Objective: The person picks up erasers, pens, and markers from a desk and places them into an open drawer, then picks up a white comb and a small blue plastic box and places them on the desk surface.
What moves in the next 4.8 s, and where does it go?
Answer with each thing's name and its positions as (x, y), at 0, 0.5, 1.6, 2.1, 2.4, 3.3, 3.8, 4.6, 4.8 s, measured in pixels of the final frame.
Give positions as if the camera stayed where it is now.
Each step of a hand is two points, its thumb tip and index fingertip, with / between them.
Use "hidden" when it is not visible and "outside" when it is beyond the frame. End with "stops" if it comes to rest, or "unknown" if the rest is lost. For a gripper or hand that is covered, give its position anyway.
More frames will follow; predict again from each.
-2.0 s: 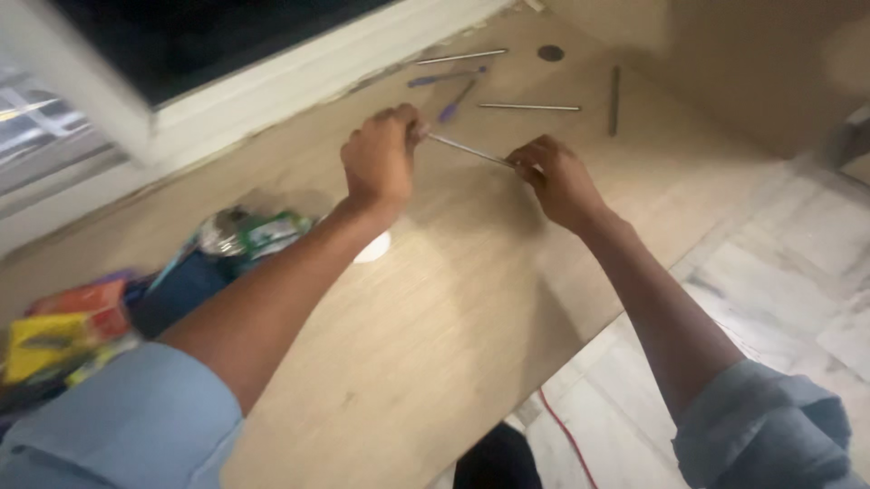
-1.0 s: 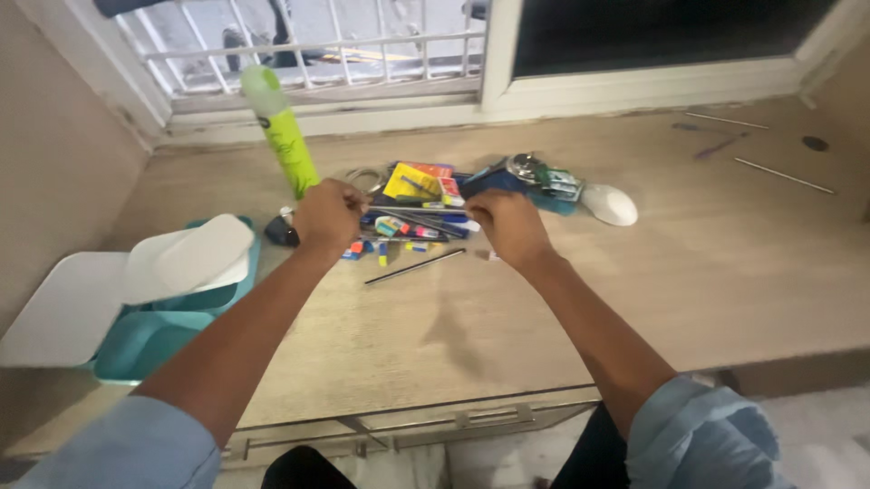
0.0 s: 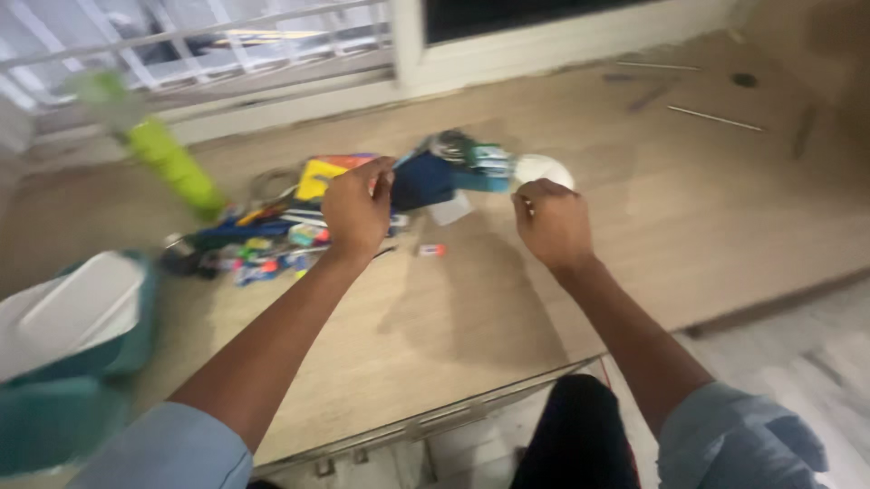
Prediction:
silver pen: (802, 133) (802, 133) (773, 94) (576, 176) (396, 213) (335, 233) hidden hidden hidden
silver pen with dark tip: (385, 251) (385, 251) (385, 251) (385, 251) (385, 251) (385, 251) (339, 280) (342, 244) (344, 239)
left hand: (391, 174)/(391, 161) (581, 148)/(586, 144) (723, 78)/(709, 54) (511, 170)/(510, 167) (336, 226)/(337, 222) (284, 240)/(276, 228) (333, 296)/(300, 242) (304, 259)/(309, 244) (305, 257)/(309, 246)
right hand: (518, 196)/(520, 198) (715, 179)/(712, 172) (827, 138)/(817, 136) (637, 191)/(644, 183) (460, 209)/(461, 201) (384, 230)/(387, 224) (372, 252)/(372, 242) (366, 246)/(360, 246) (365, 242)/(361, 241)

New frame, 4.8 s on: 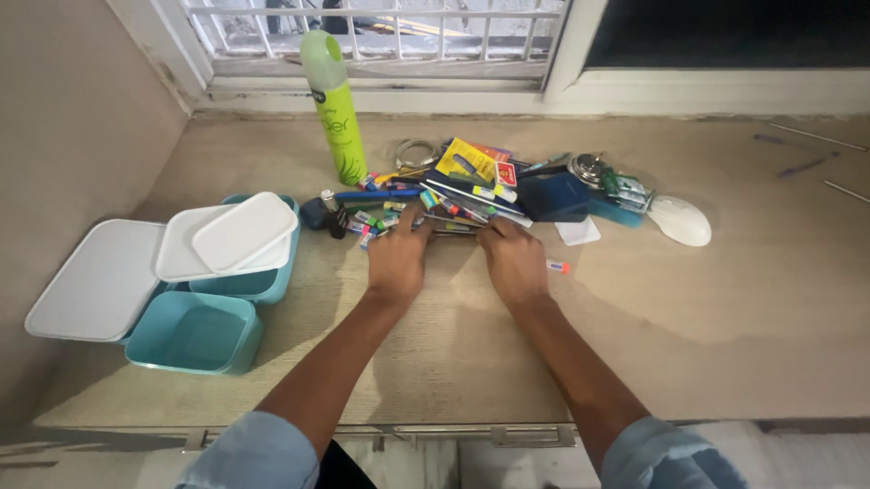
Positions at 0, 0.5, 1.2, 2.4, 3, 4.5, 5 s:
silver pen: (848, 192) (848, 192) (848, 192) (867, 198) (825, 234) (443, 204) hidden
silver pen with dark tip: (453, 232) (429, 236) (429, 236) hidden hidden hidden hidden
orange and white eraser: (559, 266) (555, 250) (550, 229) hidden (539, 235) stops
left hand: (424, 240)/(429, 231) (473, 263)/(482, 250) (533, 262)/(543, 238) (830, 167)/(812, 162) (785, 206)/(786, 203) (403, 201)/(407, 188) (428, 190)/(430, 164)
right hand: (486, 241)/(481, 239) (536, 268)/(527, 255) (571, 256)/(557, 235) outside outside (491, 224)/(494, 218) (525, 222)/(527, 216)

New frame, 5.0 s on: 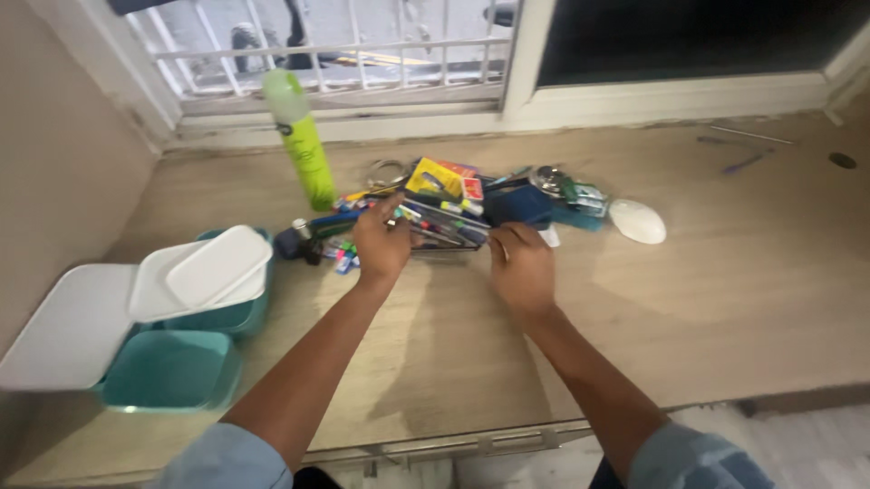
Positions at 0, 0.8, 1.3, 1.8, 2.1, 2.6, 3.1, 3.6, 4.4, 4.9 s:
purple-capped pen: (744, 163) (744, 163) (722, 167) (711, 177) (678, 157) (528, 229) (428, 260) (413, 250) hidden hidden
left hand: (401, 219)/(401, 195) (682, 216)/(681, 210) (717, 184)/(702, 171) (681, 164)/(683, 168) (645, 145)/(652, 144) (482, 229)/(482, 222) (388, 262)/(384, 253) (390, 276)/(373, 243) (473, 269)/(472, 249) (663, 198)/(666, 193)
right hand: (493, 241)/(494, 235) (730, 249)/(748, 229) (751, 188)/(753, 149) (753, 191)/(744, 183) (723, 170)/(720, 158) (580, 239)/(585, 231) (475, 270)/(477, 261) (460, 272)/(457, 258) (596, 279)/(595, 264) (804, 237)/(803, 227)

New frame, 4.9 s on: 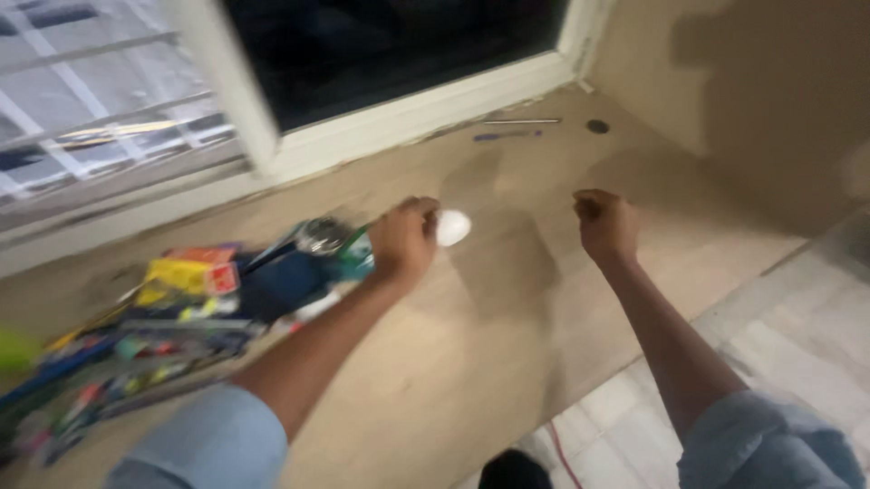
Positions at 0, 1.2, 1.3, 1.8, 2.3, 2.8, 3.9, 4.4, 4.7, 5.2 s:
silver pen: (518, 121) (518, 121) (518, 121) (518, 121) (518, 121) (518, 121) (518, 121) (526, 124) (531, 125) (525, 146)
blue-capped clear pen: (507, 136) (501, 145) (504, 150) (488, 167) (287, 272) (172, 322) hidden hidden hidden hidden
left hand: (433, 214)/(436, 207) (476, 153)/(471, 129) (478, 152)/(479, 127) (468, 164)/(462, 159) (237, 282)/(238, 272) (139, 333)/(139, 323) (418, 190)/(427, 183) (491, 155)/(489, 123) (509, 134)/(502, 128) (491, 141)/(491, 149)
right hand: (581, 204)/(579, 194) (536, 158)/(528, 147) (537, 159)/(530, 154) (537, 177)/(527, 172) (343, 268)/(338, 239) (224, 313)/(217, 307) (513, 224)/(525, 201) (547, 163)/(584, 121) (567, 138)/(560, 125) (560, 155)/(556, 150)

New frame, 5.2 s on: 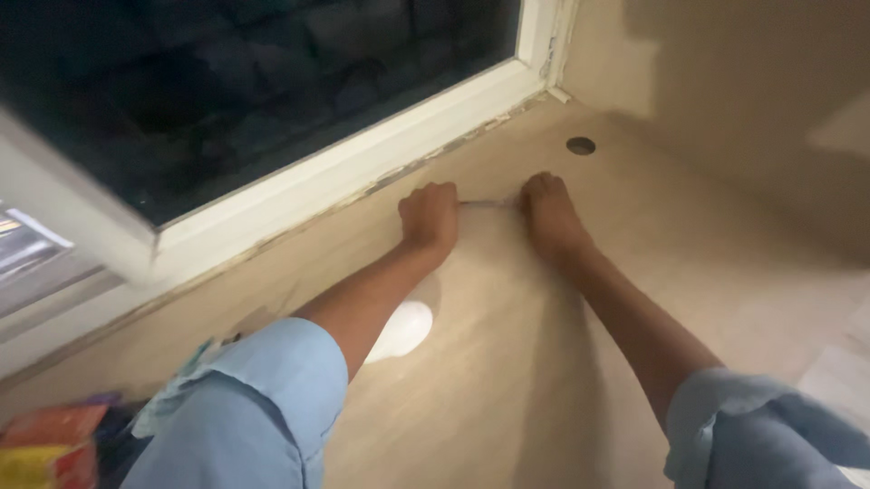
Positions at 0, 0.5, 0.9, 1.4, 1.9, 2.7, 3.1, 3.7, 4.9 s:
silver pen: (487, 202) (415, 343) outside outside outside hidden hidden hidden hidden
left hand: (450, 196)/(451, 203) (382, 328)/(376, 322) (174, 457)/(169, 451) outside outside outside outside outside outside
right hand: (530, 203)/(525, 198) (486, 342)/(472, 331) outside/(278, 487) outside outside outside outside outside outside

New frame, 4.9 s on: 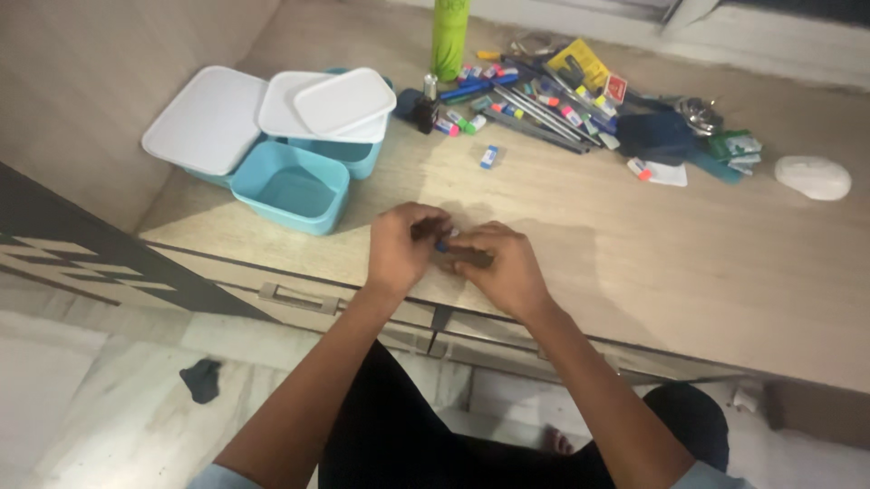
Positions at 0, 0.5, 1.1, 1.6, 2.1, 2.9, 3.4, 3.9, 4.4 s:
blue and white eraser: (446, 240) (454, 249) (455, 260) (453, 256) (453, 256) (457, 258) stops
blue and white eraser: (489, 156) (489, 156) (489, 156) (491, 157) (479, 224) (468, 261) (467, 270) stops
left hand: (439, 229)/(444, 215) (441, 225)/(445, 213) (440, 214)/(442, 207) (465, 173)/(468, 157) (452, 191)/(451, 184) (460, 279)/(469, 229) (458, 272)/(467, 212) (461, 167)/(463, 144) (464, 181)/(462, 151)
right hand: (458, 265)/(454, 238) (450, 269)/(458, 220) (449, 281)/(460, 234) (486, 187)/(499, 145) (482, 241)/(483, 208) (466, 277)/(482, 229) (496, 257)/(508, 220) (487, 154)/(482, 120) (479, 156)/(478, 143)

